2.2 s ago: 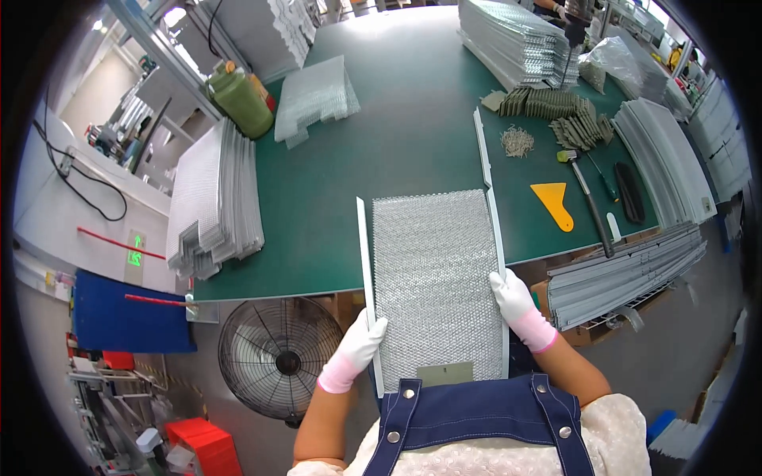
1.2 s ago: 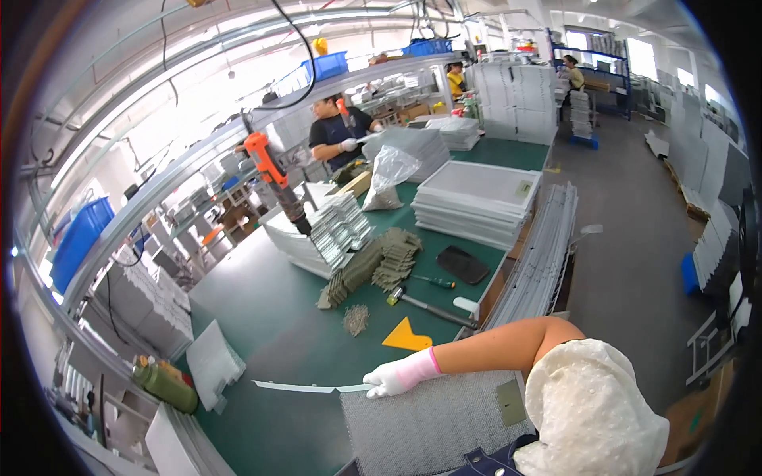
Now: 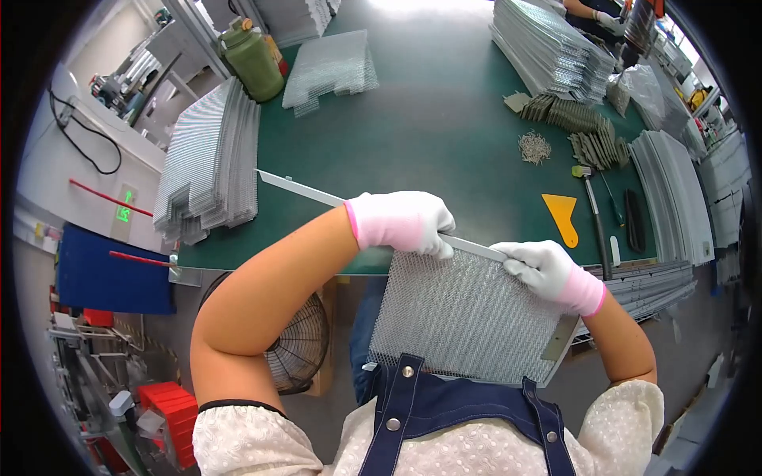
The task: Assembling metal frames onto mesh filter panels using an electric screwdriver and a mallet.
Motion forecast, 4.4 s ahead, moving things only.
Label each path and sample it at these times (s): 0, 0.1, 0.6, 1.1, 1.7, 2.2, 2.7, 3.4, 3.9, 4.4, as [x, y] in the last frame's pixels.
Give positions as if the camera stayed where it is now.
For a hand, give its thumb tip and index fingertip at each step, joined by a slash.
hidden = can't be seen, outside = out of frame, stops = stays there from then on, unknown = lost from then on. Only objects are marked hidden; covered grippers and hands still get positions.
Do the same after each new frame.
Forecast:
metal-framed mesh filter panel: [467, 315] [468, 316] [486, 300] [431, 202] [406, 311] [404, 314] [412, 317] [426, 319] [421, 326] [420, 327]
left hand: [444, 256]/[436, 245] [440, 255]/[433, 246] [347, 304]/[339, 319] [336, 164]/[341, 144] [452, 236]/[451, 238] [384, 268]/[371, 260] [387, 272]/[380, 262] [419, 274]/[408, 270] [454, 278]/[435, 274] [477, 280]/[465, 277]
right hand: [509, 267]/[495, 249] [507, 268]/[492, 252] [535, 265]/[521, 254] [506, 202]/[500, 184] [514, 319]/[501, 306] [483, 252]/[473, 236] [469, 261]/[455, 248] [494, 262]/[479, 254] [492, 270]/[480, 259] [505, 273]/[495, 259]

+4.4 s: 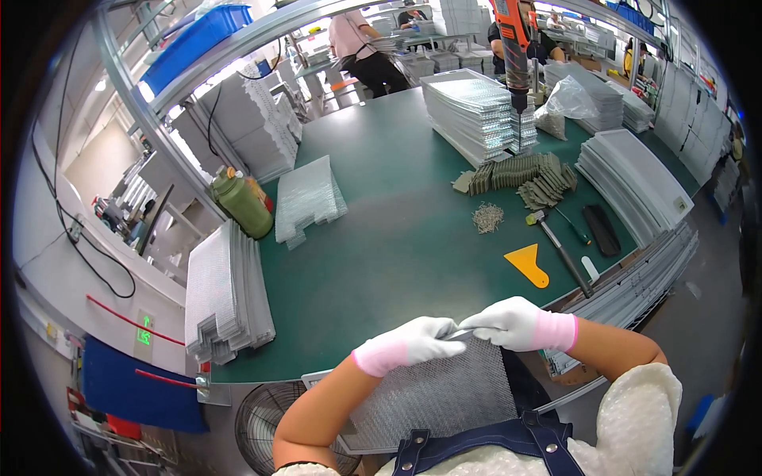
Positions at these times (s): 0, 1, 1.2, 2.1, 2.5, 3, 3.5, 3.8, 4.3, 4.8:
metal-framed mesh filter panel: [423, 396] [414, 404] [417, 401] [430, 255] [427, 241] [441, 283] [452, 337] [450, 332] stops
left hand: [459, 347]/[452, 348] [436, 358]/[429, 360] [423, 361]/[413, 364] [347, 200]/[348, 203] [342, 190]/[345, 192] [344, 241]/[352, 247] [387, 292]/[390, 299] [381, 293]/[386, 296] [379, 272]/[374, 268] [398, 290]/[373, 275]
right hand: [479, 335]/[468, 326] [582, 383]/[569, 385] [543, 409]/[535, 396] [509, 156]/[498, 153] [511, 143]/[500, 154] [544, 176]/[537, 193] [511, 245]/[498, 233] [494, 247]/[478, 232] [457, 291]/[460, 273] [461, 286]/[464, 274]

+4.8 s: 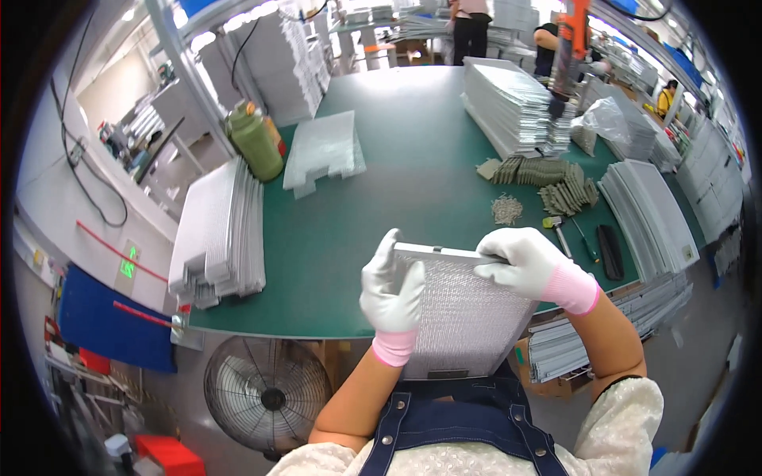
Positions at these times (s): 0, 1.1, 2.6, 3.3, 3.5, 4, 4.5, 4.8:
metal-framed mesh filter panel: [458, 312] [454, 314] [376, 192] [389, 186] [384, 190] [390, 187] [425, 184] [430, 174]
yellow-headed mallet: [562, 240] [562, 240] [562, 240] [568, 240] [548, 221] [563, 172] [567, 237] [567, 237]
orange electric screwdriver: [569, 54] [569, 54] [569, 54] [569, 54] [569, 54] [569, 54] [569, 54] [581, 31]
left hand: [414, 263]/[392, 242] [425, 261]/[422, 261] [464, 220]/[471, 198] [480, 221]/[465, 209] [478, 219]/[463, 206] [483, 214]/[467, 203] [488, 262]/[480, 244] [493, 253]/[490, 233]
right hand: [482, 273]/[486, 262] [495, 261]/[476, 242] [464, 247]/[465, 233] [568, 261]/[570, 256] [575, 253]/[564, 233] [580, 232]/[567, 198] [584, 234]/[593, 210] [570, 66]/[599, 36]

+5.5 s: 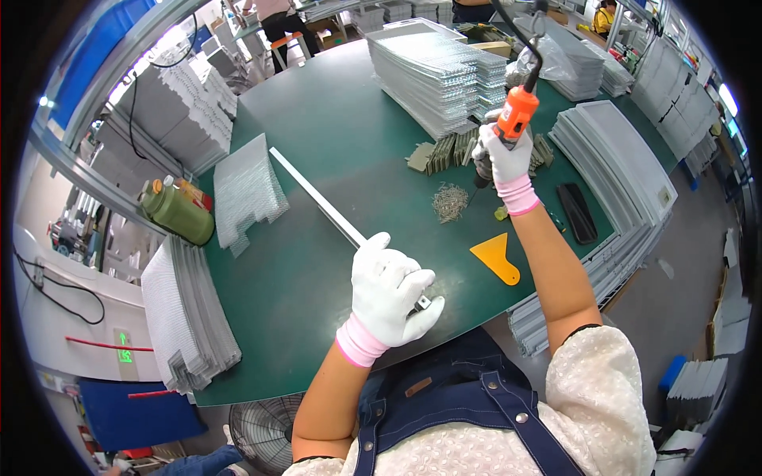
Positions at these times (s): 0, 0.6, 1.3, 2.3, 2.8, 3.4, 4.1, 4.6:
metal-framed mesh filter panel: [343, 226] [330, 231] [329, 229] [338, 228] [343, 227] [333, 259] [376, 326] [421, 362]
orange electric screwdriver: [508, 131] [463, 171] [420, 211] [363, 252] [360, 225] [531, 110] [511, 134] [596, 112]
left hand: [433, 298]/[430, 280] [413, 273]/[409, 252] [414, 281]/[411, 266] [446, 287]/[424, 279] [453, 288]/[430, 280] [439, 346]/[423, 341] [326, 275]/[305, 258] [405, 364]/[369, 329]
right hand: [482, 129]/[489, 116] [644, 27]/outside [603, 15]/outside [441, 94]/[363, 7] [485, 130]/[422, 51] [536, 84]/[519, 82] [486, 126]/[491, 109] unknown

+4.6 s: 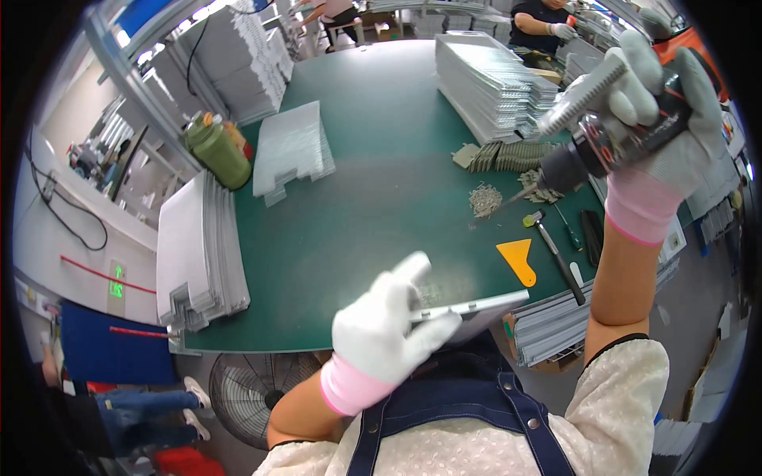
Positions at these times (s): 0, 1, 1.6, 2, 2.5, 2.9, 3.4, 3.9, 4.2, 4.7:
metal-framed mesh filter panel: [458, 319] [460, 309] [455, 315] [452, 318] [461, 321] [459, 323] [293, 180] [305, 220] [305, 227] [386, 289]
yellow-headed mallet: [555, 253] hidden hidden hidden hidden hidden [545, 237] [402, 97] [401, 136] [434, 190]
orange electric screwdriver: [631, 125] [560, 178] [562, 189] [513, 182] [520, 182] [584, 168] [590, 52] stops
left hand: [442, 320]/[417, 278] [428, 336]/[445, 276] [416, 341]/[440, 288] [427, 316]/[422, 306] [435, 324]/[430, 314] [428, 324]/[422, 316] [238, 297]/[235, 299] [264, 290]/[257, 282] [264, 295]/[258, 287] [363, 366]/[364, 359]
right hand: [690, 82]/[641, 47] [642, 111]/[567, 56] [621, 117]/[555, 69] [565, 96]/[501, 53] [537, 136]/[475, 107] [645, 113]/[596, 51] [554, 263]/[561, 253] [438, 133]/[426, 113] [437, 149]/[428, 130] [455, 213]/[451, 191]

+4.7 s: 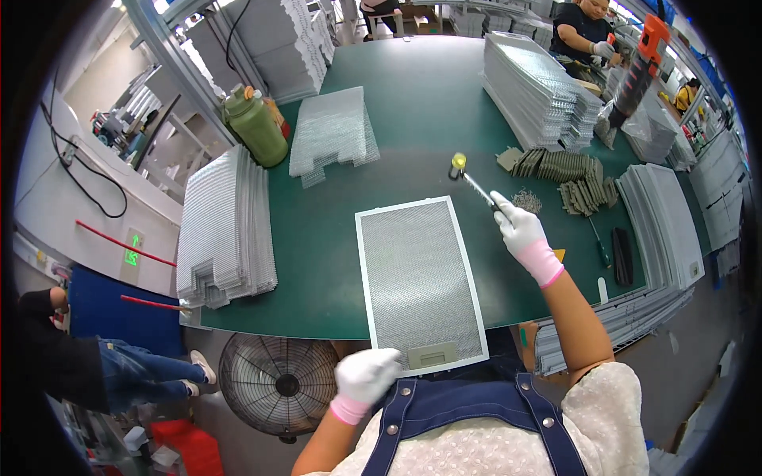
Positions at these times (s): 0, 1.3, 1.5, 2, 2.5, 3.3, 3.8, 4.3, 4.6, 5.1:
metal-framed mesh filter panel: [420, 286] [685, 232] [693, 220] [687, 231] [687, 231] [687, 231] [687, 231] hidden hidden hidden
yellow-headed mallet: [480, 190] [591, 265] stops
orange electric screwdriver: [637, 74] [637, 74] [637, 74] [637, 74] [595, 113] [617, 142] [624, 148] [633, 100] hidden hidden
left hand: [388, 362]/[391, 355] [473, 303]/[474, 296] [443, 289]/[446, 284] [418, 284]/[424, 283] [503, 230]/[503, 199] [553, 260]/[563, 249] [564, 268]/[568, 257] [299, 239]/[282, 203] [183, 263]/[179, 272] [179, 253]/[177, 251]
right hand: [496, 216]/[494, 193] [690, 291]/[690, 287] [704, 274]/[701, 271] [669, 97]/[678, 78] [640, 24]/outside [670, 46]/[619, 8] [680, 52]/[630, 15] [647, 105]/[633, 78] [263, 258]/[262, 220] [231, 244]/[252, 207]

